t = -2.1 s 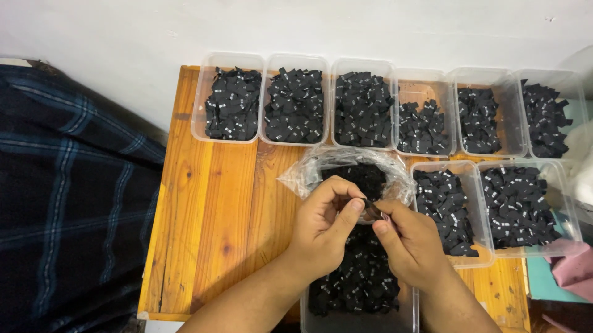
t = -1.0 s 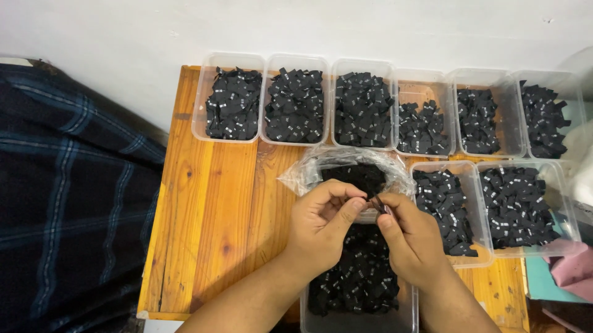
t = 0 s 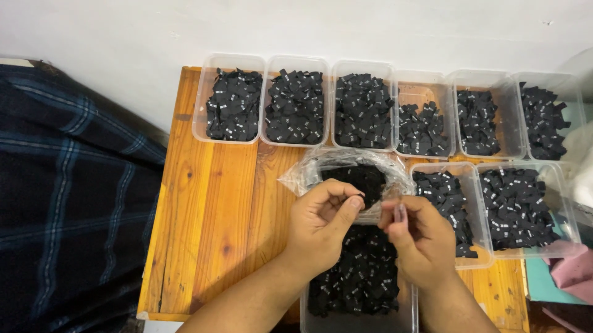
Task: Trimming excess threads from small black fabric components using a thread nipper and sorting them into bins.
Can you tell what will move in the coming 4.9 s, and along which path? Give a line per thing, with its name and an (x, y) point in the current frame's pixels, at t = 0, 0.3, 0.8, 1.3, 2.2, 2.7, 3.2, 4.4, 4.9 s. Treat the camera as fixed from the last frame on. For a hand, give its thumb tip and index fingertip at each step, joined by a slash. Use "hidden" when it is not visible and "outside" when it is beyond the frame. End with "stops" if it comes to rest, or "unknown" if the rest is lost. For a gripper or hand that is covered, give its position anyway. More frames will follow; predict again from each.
pink thread nipper: (400, 212) (388, 217) (377, 214) (381, 216) stops
left hand: (359, 200)/(363, 197) (358, 199)/(362, 198) (357, 200)/(361, 203) (361, 203)/(365, 203) (363, 204)/(365, 205) (364, 204)/(365, 205) (364, 204)/(367, 207) (366, 204)/(369, 209) (369, 208)/(370, 211)
right hand: (393, 223)/(383, 209) (375, 227)/(372, 205) (378, 225)/(368, 212) (382, 224)/(367, 215) (382, 224)/(368, 222) (383, 223)/(368, 220) (382, 224)/(369, 222) stops

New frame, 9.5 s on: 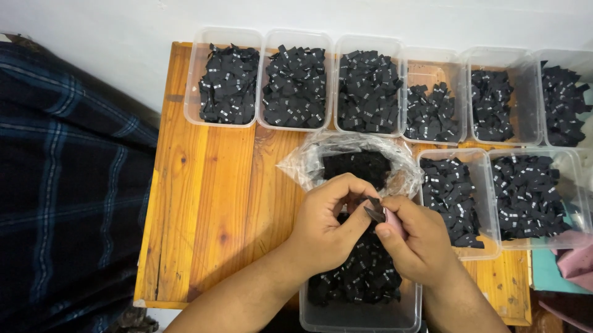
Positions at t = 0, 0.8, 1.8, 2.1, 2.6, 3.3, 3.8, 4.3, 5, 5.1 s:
pink thread nipper: (386, 216) (386, 215) (389, 207) (388, 207) (388, 206) (394, 203) (388, 205) stops
small black fabric label: (370, 200) (366, 199) (371, 193) (370, 194) (370, 192) (373, 192) (370, 191) (372, 192) (367, 188) (367, 188)
left hand: (376, 201)/(380, 205) (377, 201)/(380, 206) (367, 194)/(371, 195) (364, 194)/(369, 195) (366, 194)/(369, 191) (366, 194)/(368, 191) (366, 194)/(370, 191) (369, 196)/(370, 193) (365, 192)/(366, 188) (364, 192)/(365, 188)
right hand: (381, 226)/(375, 217) (382, 226)/(376, 219) (389, 217)/(377, 204) (387, 215)/(376, 206) (386, 215)/(374, 205) (397, 211)/(383, 205) (387, 215)/(374, 202) (390, 213)/(380, 204) (385, 215)/(374, 203) (385, 213)/(373, 203)

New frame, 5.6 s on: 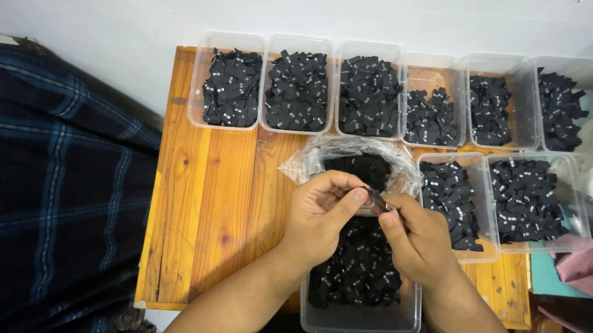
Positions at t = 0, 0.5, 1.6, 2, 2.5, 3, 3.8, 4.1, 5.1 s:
pink thread nipper: (386, 207) (386, 208) (389, 208) (390, 207) (391, 208) (390, 209) (399, 200) (399, 201) (399, 255)
small black fabric label: (366, 189) (367, 190) (370, 191) (371, 193) (373, 195) (375, 195) (350, 197) (348, 195) hidden
left hand: (363, 193)/(366, 188) (366, 194)/(367, 192) (369, 197)/(370, 193) (369, 198)/(371, 193) (372, 200)/(374, 197) (372, 201)/(373, 197) (349, 187)/(369, 167) (339, 186)/(366, 166) (298, 168)/(298, 158)
right hand: (387, 215)/(375, 205) (386, 215)/(375, 207) (388, 214)/(376, 209) (390, 214)/(378, 204) (389, 215)/(376, 204) (390, 215)/(377, 207) (402, 210)/(382, 202) (404, 209)/(383, 202) (402, 269)/(381, 250)

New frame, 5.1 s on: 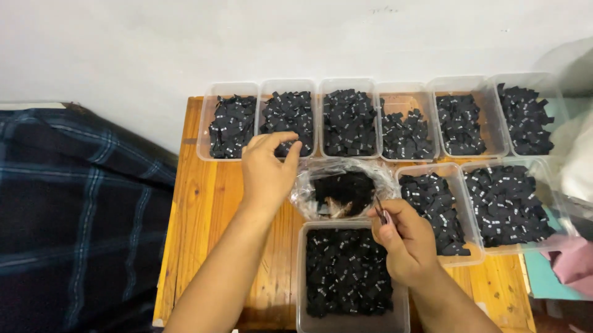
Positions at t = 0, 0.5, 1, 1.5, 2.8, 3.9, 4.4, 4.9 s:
pink thread nipper: (385, 216) (387, 203) (378, 188) (376, 192) (387, 190) (397, 196) (378, 193) (371, 197)
left hand: (298, 145)/(298, 138) (340, 240)/(346, 236) (319, 247)/(329, 242) (317, 250)/(331, 242) (356, 189)/(355, 167) (358, 198)/(359, 178) (349, 187)/(352, 183) (348, 190)/(353, 190)
right hand: (386, 225)/(370, 215) (380, 205)/(383, 185) (370, 187)/(374, 173) (367, 191)/(372, 176) (380, 197)/(377, 176) (375, 193)/(375, 190) (381, 200)/(368, 193) (370, 206)/(361, 193)

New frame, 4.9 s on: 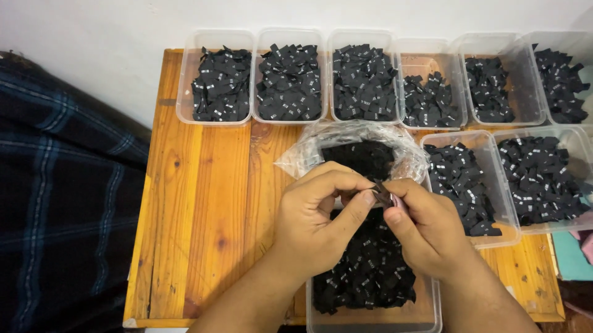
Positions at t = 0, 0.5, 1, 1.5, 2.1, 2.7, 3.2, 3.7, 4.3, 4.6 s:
pink thread nipper: (391, 199) (392, 198) (392, 198) (390, 200) (389, 199) (410, 187) (422, 199) (408, 204) (413, 203) (400, 197)
small black fabric label: (372, 189) (374, 189) (374, 187) (373, 187) (373, 188) (378, 187) (385, 198) (374, 191) (381, 192) (363, 185)
left hand: (370, 192)/(376, 192) (372, 191)/(376, 192) (373, 192)/(376, 193) (370, 190)/(375, 195) (369, 191)/(372, 196) (372, 188)/(383, 180) (378, 202)/(385, 175) (376, 197)/(371, 165) (378, 197)/(379, 192) (361, 188)/(361, 186)
right hand: (392, 210)/(376, 195) (392, 209)/(376, 200) (392, 208)/(375, 199) (390, 206)/(377, 203) (388, 204)/(380, 210) (415, 195)/(393, 197) (396, 196)/(396, 194) (380, 209)/(382, 203) (383, 201)/(388, 204) (402, 209)/(378, 194)

